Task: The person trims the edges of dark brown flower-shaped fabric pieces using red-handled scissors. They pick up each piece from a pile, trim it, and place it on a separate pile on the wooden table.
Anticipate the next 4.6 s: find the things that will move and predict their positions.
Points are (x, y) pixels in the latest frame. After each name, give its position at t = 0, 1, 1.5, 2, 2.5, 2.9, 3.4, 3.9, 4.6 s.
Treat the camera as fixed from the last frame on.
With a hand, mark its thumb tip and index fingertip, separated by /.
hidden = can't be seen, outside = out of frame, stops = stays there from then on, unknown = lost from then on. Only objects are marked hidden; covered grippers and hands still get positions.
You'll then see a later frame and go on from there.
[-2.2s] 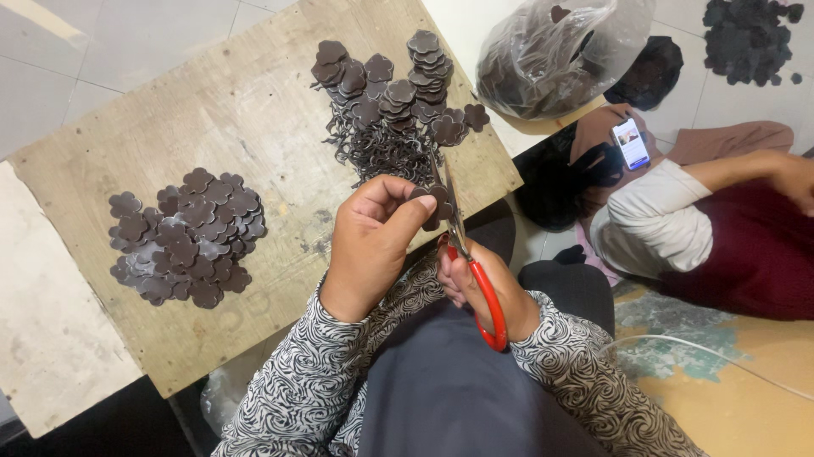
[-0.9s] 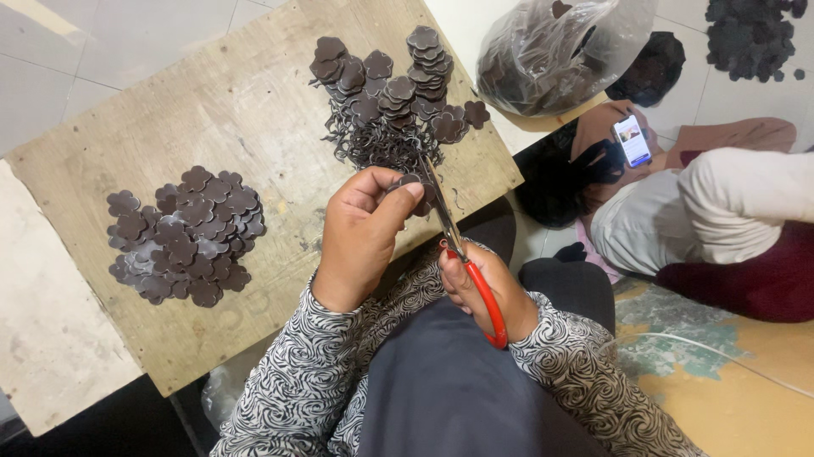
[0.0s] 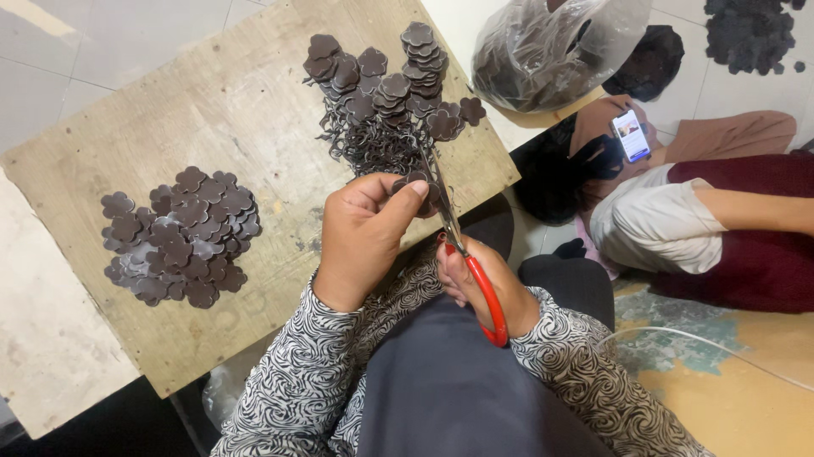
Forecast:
dark brown flower-shaped fabric piece: (416, 194) (428, 189) (424, 183) (419, 180) (423, 184) (421, 183) (421, 180) (428, 191) (438, 201)
left hand: (418, 187)/(424, 196) (430, 198)/(439, 199) (425, 193)/(434, 197) (420, 188)/(429, 194) (422, 194)/(431, 197) (418, 192)/(425, 196) (418, 190)/(423, 196) (425, 196)/(423, 191) (434, 208)/(435, 206)

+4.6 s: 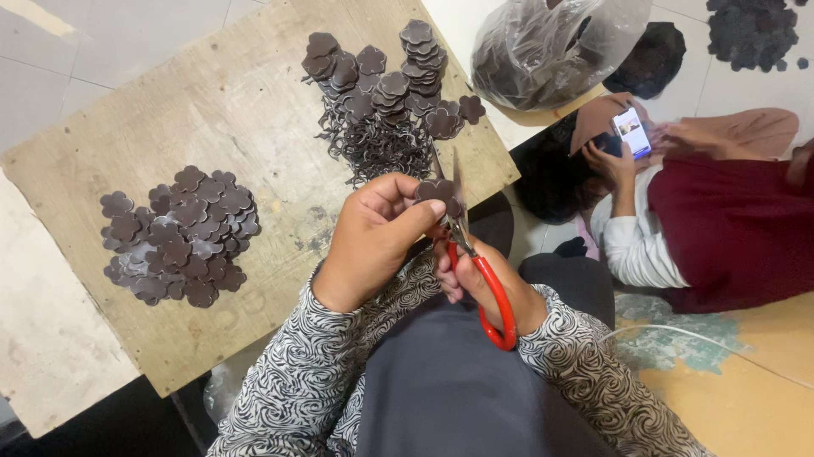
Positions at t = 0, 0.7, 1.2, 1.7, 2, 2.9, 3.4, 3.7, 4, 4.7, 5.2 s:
dark brown flower-shaped fabric piece: (438, 199) (435, 205) (436, 202) (425, 201) (421, 199) (404, 202) (398, 202) (397, 200) (397, 191) (415, 192) (414, 192)
left hand: (434, 206)/(434, 204) (433, 205)/(433, 203) (435, 201)/(434, 200) (422, 198)/(425, 196) (419, 195)/(421, 193) (413, 197)/(413, 197) (409, 199)/(409, 200) (406, 198)/(406, 198) (406, 196)/(417, 178) (422, 199)/(414, 175) (421, 198)/(413, 178)
right hand: (463, 259)/(442, 270) (455, 258)/(440, 270) (453, 251)/(441, 263) (450, 254)/(444, 267) (449, 254)/(443, 268) (444, 262)/(443, 276) (444, 259)/(444, 275) (443, 259)/(445, 277) (451, 252)/(444, 271) (448, 262)/(441, 274) (447, 259)/(442, 274)

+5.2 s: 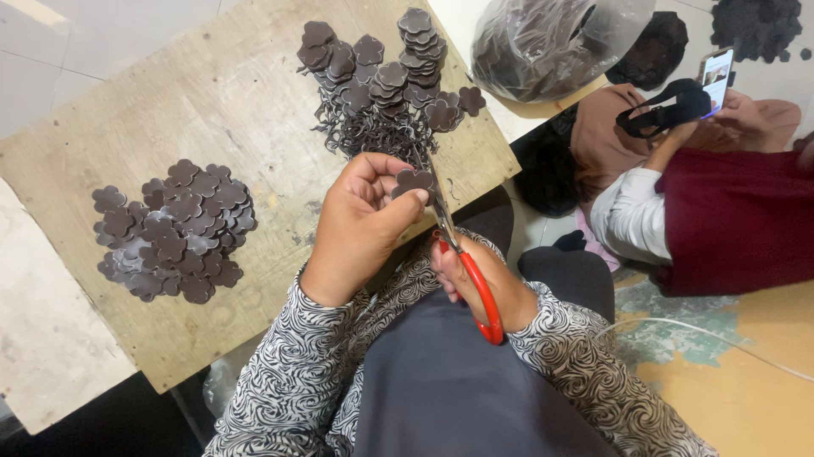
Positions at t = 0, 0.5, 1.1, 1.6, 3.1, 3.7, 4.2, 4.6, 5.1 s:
dark brown flower-shaped fabric piece: (412, 187) (407, 181) (406, 184) (408, 181) (415, 188) (424, 200) (425, 192) (437, 199) (439, 199)
left hand: (419, 193)/(410, 172) (412, 191)/(401, 171) (411, 195)/(399, 170) (404, 191)/(390, 166) (416, 197)/(410, 190) (426, 209)/(424, 205) (428, 202)/(427, 196) (434, 204)/(434, 202) (436, 205)/(437, 205)
right hand: (445, 255)/(441, 270) (442, 253)/(442, 270) (444, 256)/(449, 274) (444, 256)/(448, 277) (448, 263)/(445, 276) (455, 264)/(441, 273) (456, 257)/(443, 268) (461, 257)/(438, 260) (463, 252)/(442, 258)

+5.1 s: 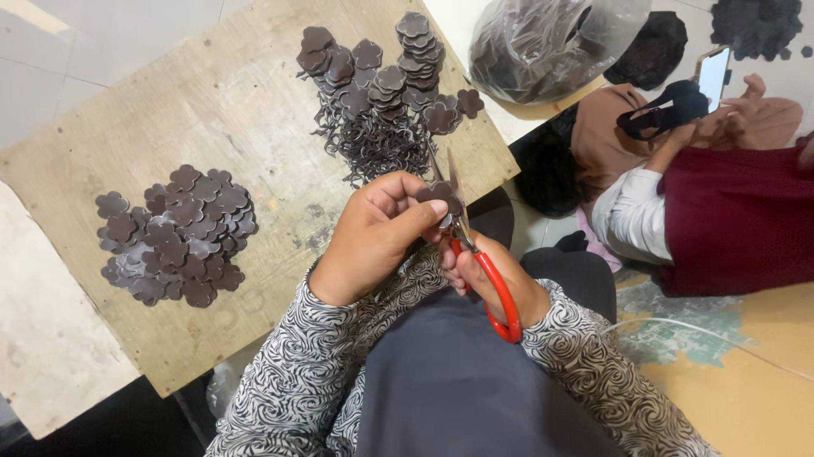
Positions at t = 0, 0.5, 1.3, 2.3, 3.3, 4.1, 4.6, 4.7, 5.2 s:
dark brown flower-shaped fabric piece: (438, 201) (440, 199) (424, 191) (401, 188) (423, 185) (429, 180) (430, 181) (430, 180) (424, 184)
left hand: (435, 206)/(436, 207) (441, 204)/(436, 204) (417, 192)/(420, 194) (409, 193)/(407, 188) (421, 195)/(426, 195) (427, 189)/(429, 192) (428, 188)/(431, 188) (428, 189)/(431, 189) (418, 190)/(424, 193)

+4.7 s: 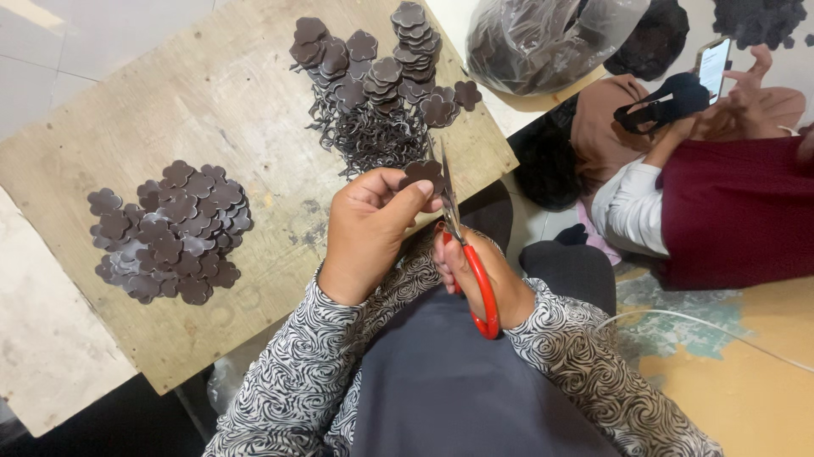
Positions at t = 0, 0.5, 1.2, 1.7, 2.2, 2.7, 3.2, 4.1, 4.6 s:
dark brown flower-shaped fabric piece: (424, 178) (417, 181) (407, 181) (406, 179) (416, 184) (418, 182) (426, 195) (436, 201) (431, 199)
left hand: (422, 186)/(425, 186) (411, 187)/(418, 190) (404, 186)/(410, 189) (403, 186)/(407, 186) (414, 193)/(417, 192) (415, 188)/(416, 188) (425, 201)/(421, 197) (432, 202)/(431, 205) (427, 202)/(424, 207)
right hand: (449, 242)/(443, 263) (450, 248)/(448, 267) (442, 248)/(442, 269) (439, 250)/(439, 269) (446, 253)/(445, 268) (441, 248)/(442, 263) (451, 261)/(437, 265) (457, 251)/(431, 254) (457, 250)/(442, 264)

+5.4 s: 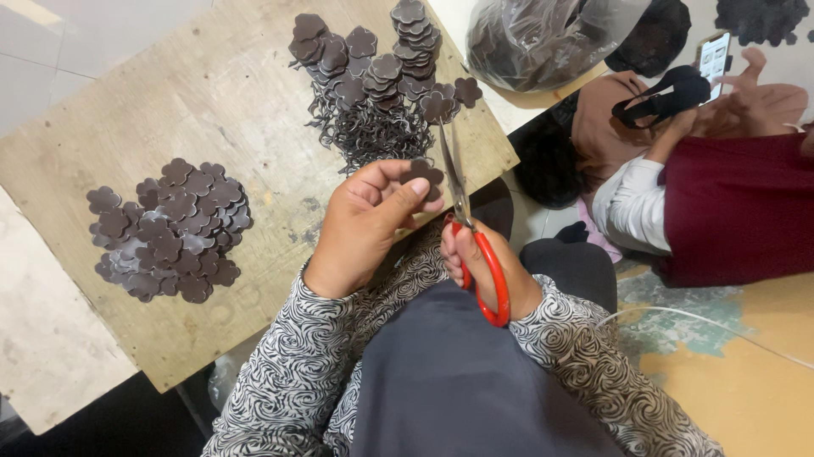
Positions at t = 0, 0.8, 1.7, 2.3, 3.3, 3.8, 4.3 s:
red-handled scissors: (468, 223) (472, 213) (495, 199) (496, 187) (508, 190) (508, 180) (497, 160)
dark brown flower-shaped fabric piece: (422, 179) (348, 207) hidden hidden hidden hidden hidden
dark brown flower-shaped fabric piece: hidden hidden hidden hidden (440, 127) (440, 188) (438, 173)
left hand: (416, 185)/(424, 174) (354, 204)/(349, 196) (426, 212)/(347, 149) (452, 152)/(438, 99) (446, 147)/(437, 143) (436, 205)/(435, 205) (425, 227)/(397, 156)
right hand: (461, 231)/(451, 254) (469, 225)/(463, 238) (492, 202)/(485, 229) (491, 189)/(486, 219) (503, 192)/(496, 224) (464, 207)/(476, 211) (451, 192)/(474, 183)

